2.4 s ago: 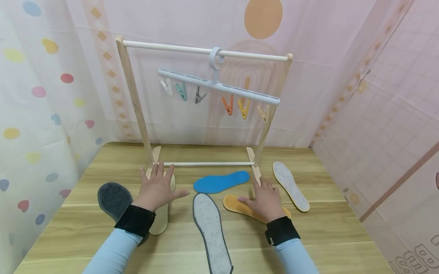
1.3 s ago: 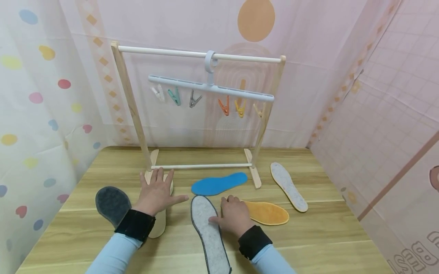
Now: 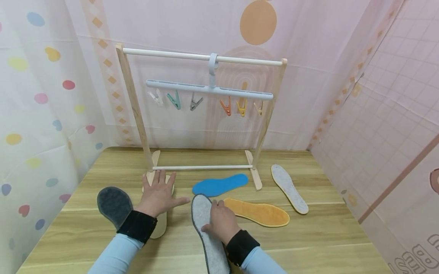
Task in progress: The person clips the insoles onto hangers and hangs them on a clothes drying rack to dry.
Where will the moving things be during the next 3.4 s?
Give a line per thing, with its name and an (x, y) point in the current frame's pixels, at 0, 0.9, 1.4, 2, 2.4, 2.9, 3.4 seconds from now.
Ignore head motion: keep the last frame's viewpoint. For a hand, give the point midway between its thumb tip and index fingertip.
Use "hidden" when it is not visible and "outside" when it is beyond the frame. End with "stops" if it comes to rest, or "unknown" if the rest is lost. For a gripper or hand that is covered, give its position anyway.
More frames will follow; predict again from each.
gray insole with dark edging: (209, 236) (215, 225) (216, 208) (216, 198) (217, 190) (220, 182) (217, 179)
right hand: (199, 214) (204, 199) (207, 187) (208, 182) (210, 177) (214, 170) (212, 168)

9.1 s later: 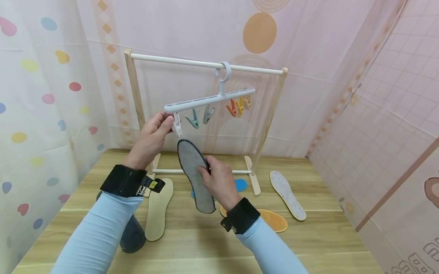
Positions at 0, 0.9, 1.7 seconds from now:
gray insole with dark edging: (196, 177) (190, 170) (190, 171)

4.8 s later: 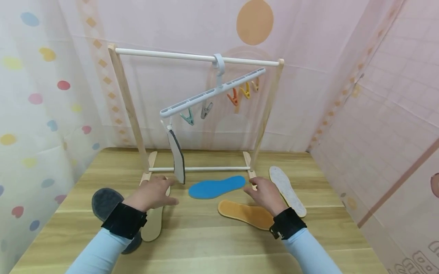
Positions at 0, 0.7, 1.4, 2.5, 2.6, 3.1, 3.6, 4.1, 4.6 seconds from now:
light gray insole with cream edging: (287, 191) (287, 191) (287, 191) (294, 177) stops
left hand: (168, 192) (176, 199) (174, 202) (181, 204) (181, 204) (183, 204) stops
right hand: (236, 185) (267, 178) (278, 181) (280, 175) (279, 176) (275, 172) stops

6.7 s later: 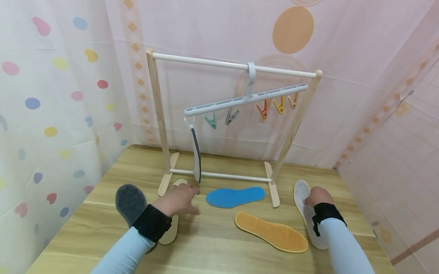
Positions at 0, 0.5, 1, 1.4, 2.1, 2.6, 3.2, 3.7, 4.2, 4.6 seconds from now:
light gray insole with cream edging: (307, 212) (307, 213) (307, 208) (304, 203) (295, 197) (280, 197) (267, 193) (257, 193) (249, 193) (246, 193)
left hand: (190, 202) (190, 202) (190, 201) (190, 201) (190, 200) (191, 201) (191, 196) (194, 185) (197, 167) (201, 158)
right hand: (296, 200) (298, 200) (297, 194) (294, 189) (290, 186) (276, 188) (262, 184) (253, 188) (245, 188) (240, 187)

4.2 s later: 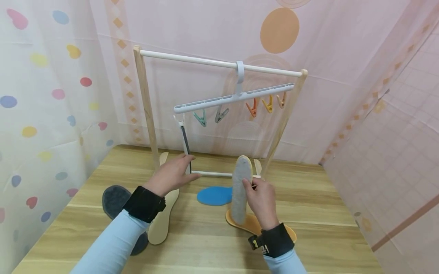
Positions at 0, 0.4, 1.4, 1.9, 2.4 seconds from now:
light gray insole with cream edging: (239, 190) (236, 190) (229, 185) (224, 180) (225, 175)
left hand: (187, 166) (192, 157) (194, 133) (195, 129) (194, 124)
right hand: (236, 186) (230, 184) (221, 178) (216, 172) (216, 169)

